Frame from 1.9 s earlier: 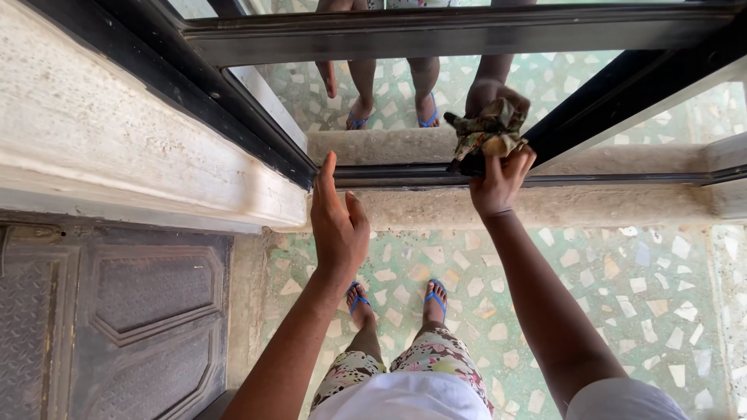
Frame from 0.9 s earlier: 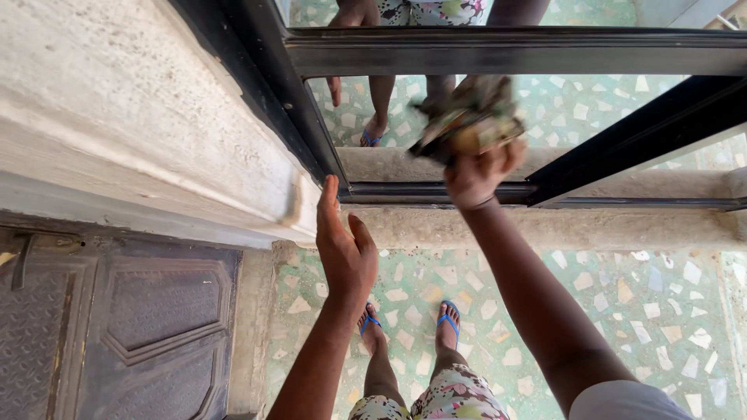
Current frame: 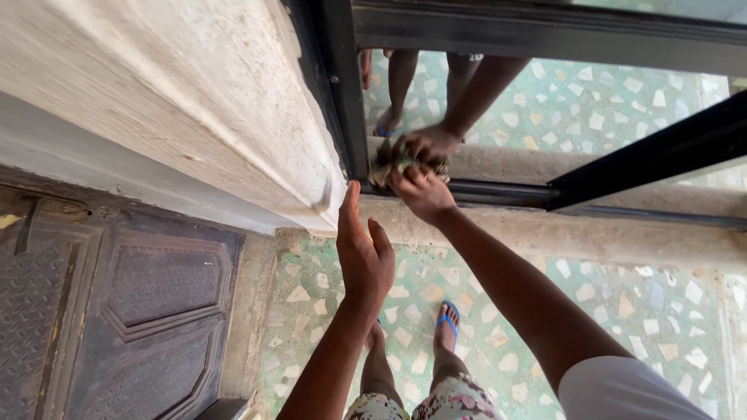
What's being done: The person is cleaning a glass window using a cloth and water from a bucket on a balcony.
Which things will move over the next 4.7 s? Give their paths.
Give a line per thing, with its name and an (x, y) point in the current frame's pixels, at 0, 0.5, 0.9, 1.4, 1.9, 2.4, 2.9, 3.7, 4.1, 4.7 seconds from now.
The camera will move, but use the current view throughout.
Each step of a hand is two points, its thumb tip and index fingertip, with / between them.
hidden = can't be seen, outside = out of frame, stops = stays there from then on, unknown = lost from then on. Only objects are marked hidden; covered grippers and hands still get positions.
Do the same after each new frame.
dark patterned cloth: (406, 173) (378, 93) (381, 174) (516, 207) (472, 180) (504, 185) (391, 178) (514, 192) (384, 182) (396, 186)
left hand: (370, 219)/(352, 181) (364, 219)/(347, 183) (367, 223)/(350, 185) (393, 214)/(378, 180) (401, 210)/(388, 177) (377, 207)/(365, 175) (365, 213)/(353, 180) (400, 212)/(391, 182) (384, 210)/(376, 177) (369, 215)/(358, 184)
right hand: (404, 187)/(395, 171) (384, 120)/(379, 97) (377, 186)/(367, 173) (521, 208)/(530, 198) (467, 179)/(479, 172) (506, 176)/(505, 175) (391, 176)/(394, 177) (504, 197)/(531, 186) (383, 193)/(385, 194) (396, 193)/(408, 185)

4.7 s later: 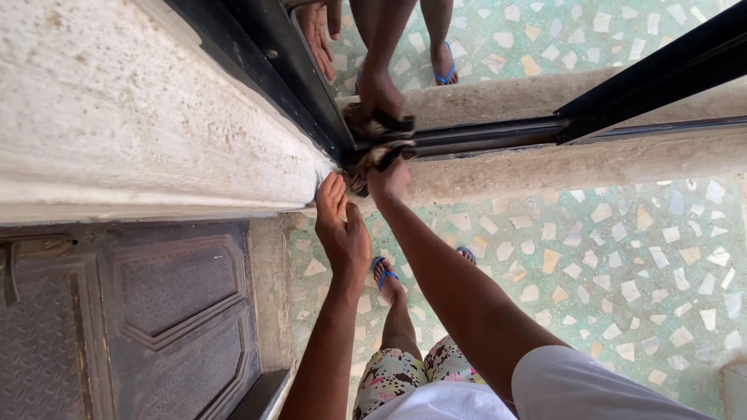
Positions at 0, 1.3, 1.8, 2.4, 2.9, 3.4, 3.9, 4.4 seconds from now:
dark patterned cloth: (378, 160) (392, 118) (406, 129) (407, 107) (429, 79) (329, 121) (515, 287) outside
left hand: (350, 205)/(331, 173) (253, 326)/(195, 274) (267, 346)/(218, 297) (227, 331)/(169, 276) (229, 327)/(146, 274) (274, 302)/(229, 246) (503, 332)/(502, 315) outside
right hand: (379, 167)/(391, 156) (383, 115)/(395, 82) (366, 145)/(375, 115) (365, 162)/(389, 123) (387, 141)/(428, 82) (339, 198)/(327, 158) (510, 289)/(521, 269) outside

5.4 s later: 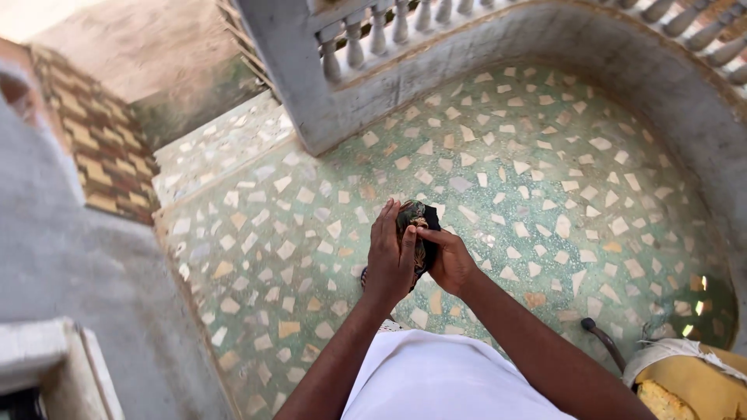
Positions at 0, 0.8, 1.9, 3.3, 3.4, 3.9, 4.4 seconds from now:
dark patterned cloth: (419, 231) (403, 31) outside outside stops
left hand: (409, 227)/(396, 203) (380, 21)/(379, 12) outside outside outside outside outside
right hand: (423, 228)/(409, 222) (416, 20)/(408, 28) outside outside outside outside outside

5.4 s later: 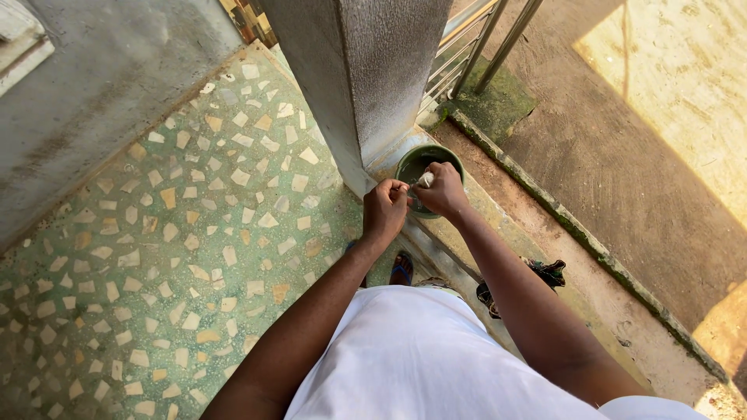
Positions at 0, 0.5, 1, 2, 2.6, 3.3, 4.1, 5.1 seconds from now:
white cloth: (426, 180) (441, 181) (368, 228) (213, 329) (75, 383) outside outside outside
left hand: (404, 187)/(407, 187) (413, 203)/(416, 205) (392, 213)/(397, 215) (201, 354)/(187, 336) (30, 410)/(48, 406) outside outside outside
right hand: (419, 185)/(424, 176) (424, 171)/(430, 180) (414, 183)/(418, 200) (211, 340)/(198, 311) (45, 380)/(66, 384) outside outside outside

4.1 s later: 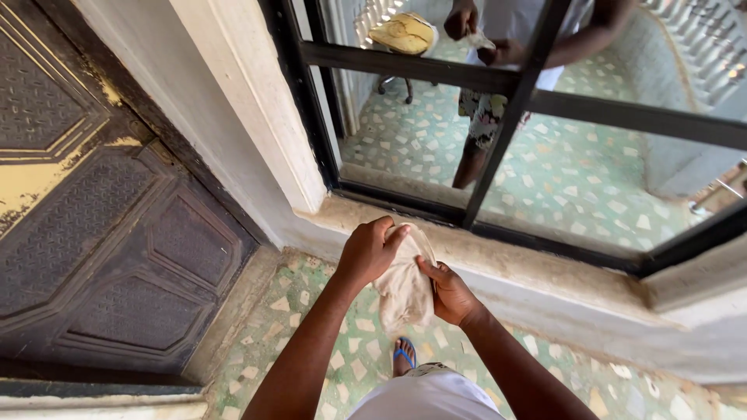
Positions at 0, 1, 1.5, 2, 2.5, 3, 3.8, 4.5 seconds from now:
white cloth: (405, 280) (417, 112) (432, 77) (440, 68) outside outside outside outside
left hand: (406, 228)/(388, 237) (415, 114)/(413, 86) (372, 57)/(376, 41) (365, 52)/(369, 38) (367, 9)/outside outside outside outside
right hand: (419, 259)/(402, 266) (429, 132)/(416, 121) (418, 75)/(427, 76) (422, 70)/(443, 59) outside outside outside outside

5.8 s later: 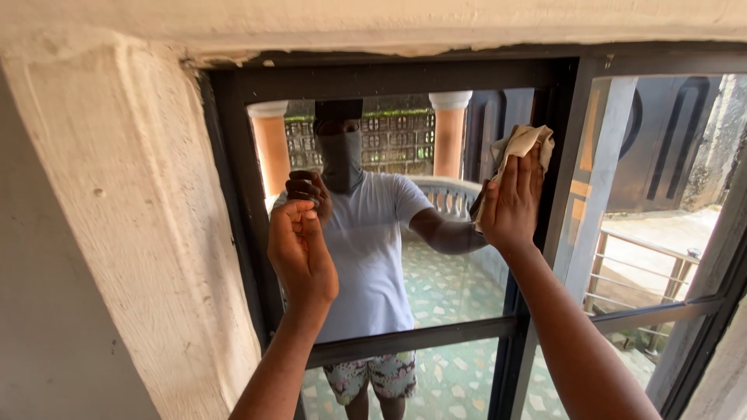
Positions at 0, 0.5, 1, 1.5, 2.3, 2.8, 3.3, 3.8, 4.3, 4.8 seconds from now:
white cloth: (518, 157) (509, 196) (301, 193) (313, 262) (500, 228) (499, 255) (460, 303) (333, 321) (287, 283) (285, 302)
left hand: (309, 212)/(312, 206) (306, 253)/(309, 245) (262, 266)/(270, 256) (259, 269)/(269, 257) (299, 257)/(305, 248) (288, 274)/(296, 266) (290, 314)/(297, 304) (284, 318)/(290, 308) (238, 334)/(246, 324) (237, 338)/(244, 328)
right hand: (494, 183)/(510, 155) (468, 217)/(486, 190) (286, 234)/(284, 195) (285, 303)/(281, 268) (469, 251)/(484, 228) (479, 272)/(493, 258) (445, 310)/(454, 298) (330, 345)/(322, 320) (294, 298)/(280, 292) (287, 325)/(267, 302)

